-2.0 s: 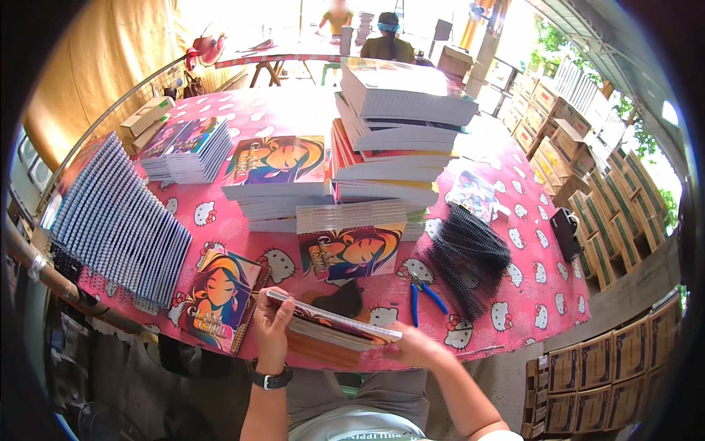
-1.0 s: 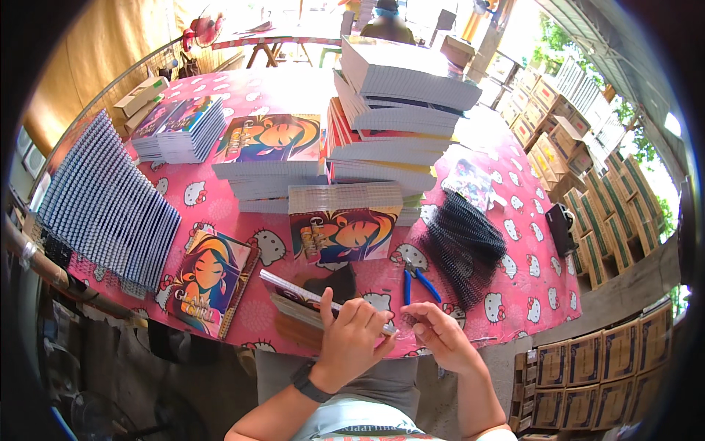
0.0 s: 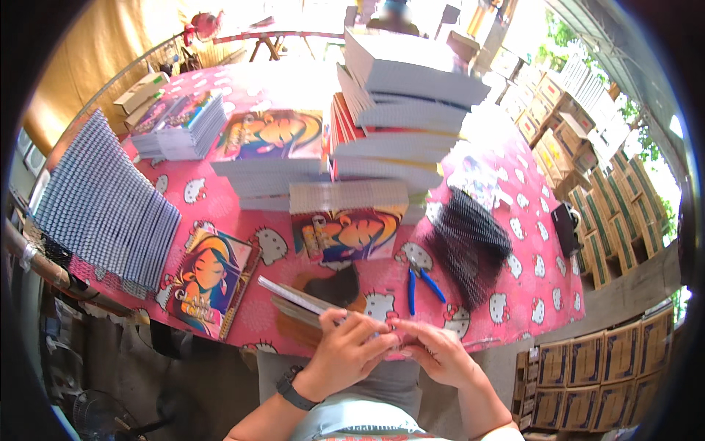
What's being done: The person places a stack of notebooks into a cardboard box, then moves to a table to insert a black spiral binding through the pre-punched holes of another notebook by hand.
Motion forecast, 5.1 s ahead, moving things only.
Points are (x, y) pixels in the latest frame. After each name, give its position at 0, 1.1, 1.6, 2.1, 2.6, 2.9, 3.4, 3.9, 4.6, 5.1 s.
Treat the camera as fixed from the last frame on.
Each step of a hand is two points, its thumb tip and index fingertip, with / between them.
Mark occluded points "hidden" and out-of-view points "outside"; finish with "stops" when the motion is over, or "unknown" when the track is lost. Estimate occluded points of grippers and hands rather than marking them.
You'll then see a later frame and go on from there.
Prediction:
Glam Girl notebook: (325, 312) (324, 307) (323, 312) (319, 312) (319, 308) (318, 311) (324, 313) (328, 312) (342, 312) (339, 315)
curved black rubber pad: (335, 287) (392, 295) (414, 311) (411, 344) (397, 329) (380, 307) (367, 299) (359, 289) (363, 313) (341, 291)
black spiral binding coil: (410, 344) (419, 342) (419, 345) (421, 357) (400, 345) (395, 343) (395, 339) (391, 339) (396, 338) (373, 329)
left hand: (385, 350)/(394, 338) (389, 337)/(388, 330) (385, 345)/(383, 338) (373, 346)/(370, 320) (366, 335)/(356, 297) (359, 338)/(349, 294) (342, 326)/(325, 281) (342, 327)/(323, 275) (326, 307)/(279, 261) (324, 306)/(283, 262)
right hand: (403, 347)/(395, 315) (383, 316)/(391, 282) (449, 312)/(408, 302) (431, 348)/(401, 327) (418, 329)/(391, 313) (397, 325)/(385, 305) (375, 322)/(370, 298) (362, 317)/(355, 290) (381, 324)/(357, 300) (350, 297)/(340, 287)

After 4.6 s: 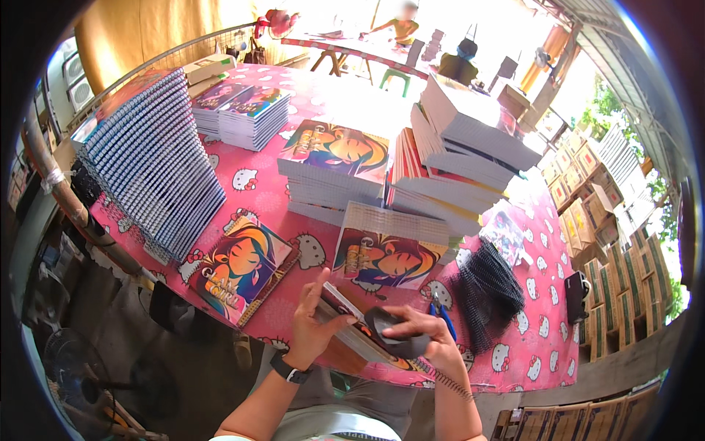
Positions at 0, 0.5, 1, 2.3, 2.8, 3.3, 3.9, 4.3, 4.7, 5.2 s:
Glam Girl notebook: (366, 330) (362, 332) (365, 329) (401, 343) (398, 349) (203, 270) (244, 265) stops
Glam Girl notebook: (388, 257) (388, 257) (388, 257) (388, 257) (388, 257) (388, 257) (388, 257) (390, 262) (412, 332) (374, 330)
curved black rubber pad: (394, 332) (375, 309) (361, 298) (402, 316) stops
black spiral binding coil: (416, 361) (396, 349) (388, 337) (414, 345) (405, 338) hidden hidden hidden hidden hidden
left hand: (353, 321)/(322, 268) (351, 320)/(325, 270) (350, 318)/(328, 271) (397, 345)/(403, 331) (403, 344)/(404, 333) (235, 208)/(229, 214) (356, 247)/(359, 227) (371, 230)/(378, 223) (391, 298)/(409, 293) (346, 310)/(361, 283)
right hand: (408, 344)/(387, 320) (385, 316)/(372, 306) (376, 304)/(359, 295) (402, 350)/(417, 334) (407, 354)/(419, 338) (454, 329)/(454, 324) (432, 344)/(434, 339) (431, 350)/(435, 341) (413, 357)/(419, 352) (388, 368)/(388, 359)

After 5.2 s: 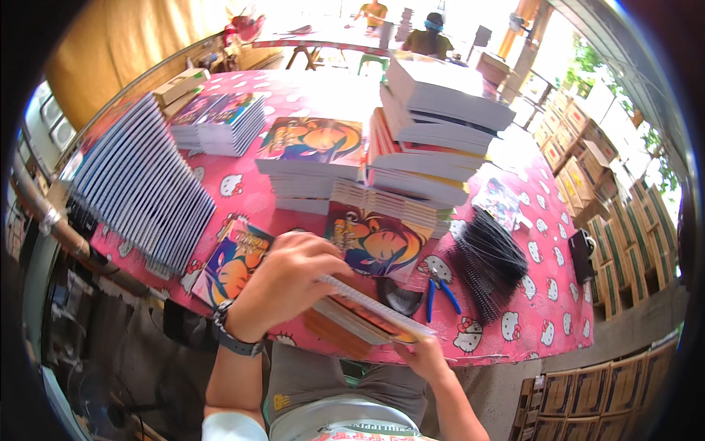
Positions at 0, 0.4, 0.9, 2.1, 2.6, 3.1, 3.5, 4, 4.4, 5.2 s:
Glam Girl notebook: (369, 312) (350, 310) (356, 307) (348, 306) (344, 306) (338, 315) (344, 307) (349, 305) stops
curved black rubber pad: (399, 297) (399, 297) (399, 297) (399, 297) (399, 297) (399, 297) (399, 297) (398, 295) (433, 307) (442, 342)
black spiral binding coil: hidden hidden hidden (433, 336) (422, 336) (420, 344) (421, 343) (430, 345) (442, 351) (439, 359)
left hand: (333, 296)/(342, 266) (318, 277)/(310, 250) (275, 289)/(258, 268) (412, 339)/(413, 313) (390, 346)/(401, 341) (386, 353)/(393, 346) (399, 339)/(405, 332) (404, 338)/(410, 330) stops
right hand: (394, 349)/(392, 340) (427, 327)/(409, 287) (469, 277)/(473, 271) (429, 342)/(430, 327) (418, 350)/(412, 328) (411, 359)/(406, 346) (417, 349)/(413, 325) (409, 312)/(407, 287) (439, 303)/(438, 290) (476, 332)/(434, 328)

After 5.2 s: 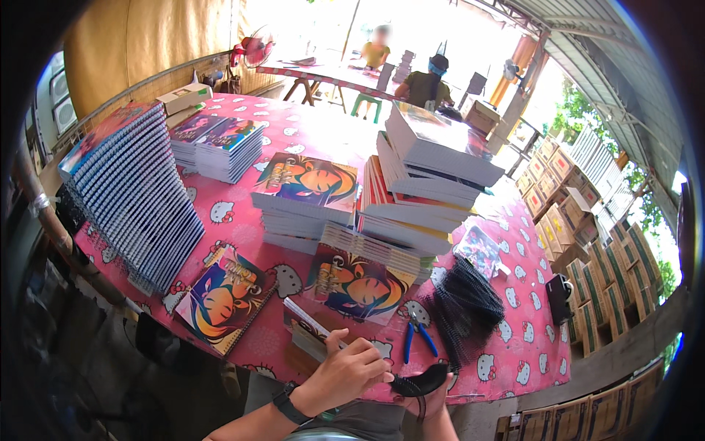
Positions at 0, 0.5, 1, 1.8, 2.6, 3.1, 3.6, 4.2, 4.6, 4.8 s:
Glam Girl notebook: (333, 343) (331, 342) (329, 343) (339, 347) (348, 349) (347, 349) (349, 348) (351, 347) (365, 359) (373, 361)
curved black rubber pad: (420, 381) (406, 358) (393, 362) (381, 340) (384, 342) (375, 332) (346, 322) (348, 319) (339, 323) (339, 323)
black spiral binding coil: (416, 397) (413, 388) (401, 386) (400, 377) (403, 373) (393, 365) (375, 356) (365, 345) (387, 362) (393, 360)
left hand: (388, 378)/(387, 370) (382, 374)/(385, 363) (367, 375)/(367, 346) (342, 349)/(315, 305) (339, 348)/(296, 300) (341, 347)/(297, 300) unknown
right hand: (452, 373)/(412, 368) (441, 356)/(401, 351) (412, 370)/(391, 360) (400, 351)/(376, 345) (390, 348)/(373, 341) (380, 332)/(363, 329) (366, 320)/(347, 320) (342, 326)/(341, 311) (372, 374)/(379, 347) (374, 370)/(389, 350)

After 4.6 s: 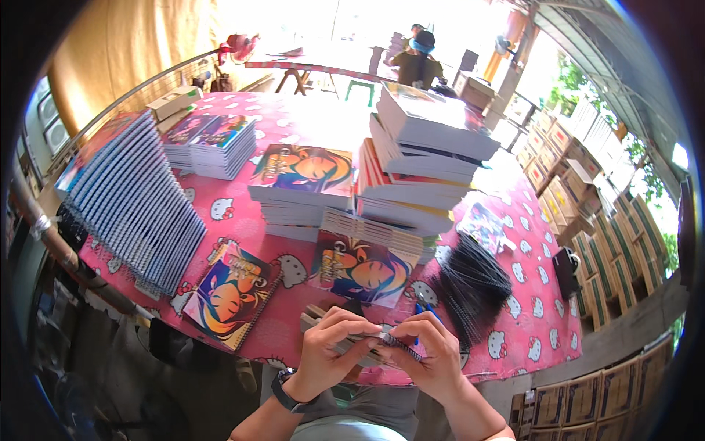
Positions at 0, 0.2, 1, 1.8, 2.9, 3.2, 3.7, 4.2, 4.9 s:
Glam Girl notebook: (377, 344) (385, 345) (337, 308) (239, 289) stops
Glam Girl notebook: (363, 270) (363, 270) (363, 270) (380, 270) (345, 332) (342, 330) (357, 331) (346, 334) (347, 334)
black spiral binding coil: (399, 345) (405, 344) (339, 291) (260, 308) stops
left hand: (369, 339)/(373, 325) (381, 345)/(383, 331) (251, 297)/(248, 286) (213, 296)/(183, 284) (296, 326)/(291, 282) (306, 299)/(303, 282) (352, 306)/(347, 283) (383, 352)/(390, 341) (409, 363)/(408, 342)
right hand: (383, 358)/(390, 330) (385, 354)/(399, 333) (468, 315)/(484, 280) (418, 274)/(425, 275) (393, 360)/(402, 320) (435, 309)/(441, 298) (443, 306)/(449, 303) (444, 331)/(443, 312) (421, 360)/(424, 346)

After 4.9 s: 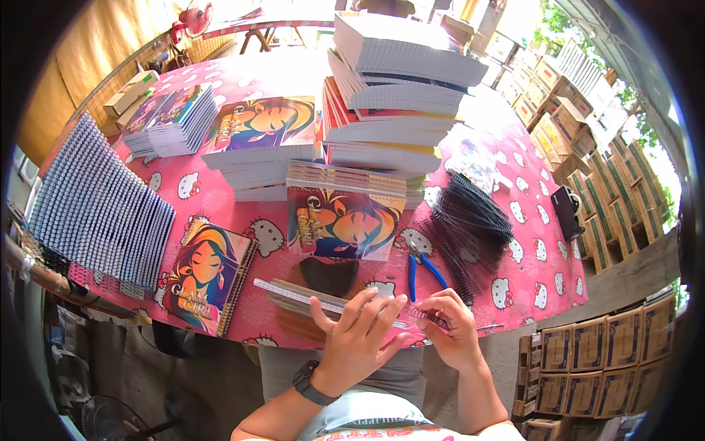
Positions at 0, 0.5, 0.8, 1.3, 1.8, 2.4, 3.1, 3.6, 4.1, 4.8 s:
curved black rubber pad: (328, 275) (328, 275) (328, 275) (328, 275) (328, 275) (328, 275) (405, 300) (396, 309) (403, 313) (403, 328)
black spiral binding coil: (432, 318) (423, 317) (419, 321) (417, 324) (429, 346) (429, 352) (428, 347) (427, 354) (417, 334) (394, 333)
left hand: (404, 329)/(400, 305) (396, 329)/(397, 307) (381, 330)/(387, 325) (389, 330)/(394, 320) (390, 338)/(394, 326) (387, 348)/(387, 335) (389, 342)/(386, 330) (377, 340)/(379, 327) (379, 337)/(379, 322) (362, 325)/(354, 295)
right hand: (417, 323)/(419, 307) (410, 324)/(409, 310) (409, 329)/(406, 320) (408, 329)/(405, 302) (435, 259)/(443, 248) (429, 253)/(435, 242) (417, 285)/(417, 263) (396, 330)/(395, 294) (396, 327)/(400, 300) (451, 327)/(408, 322)

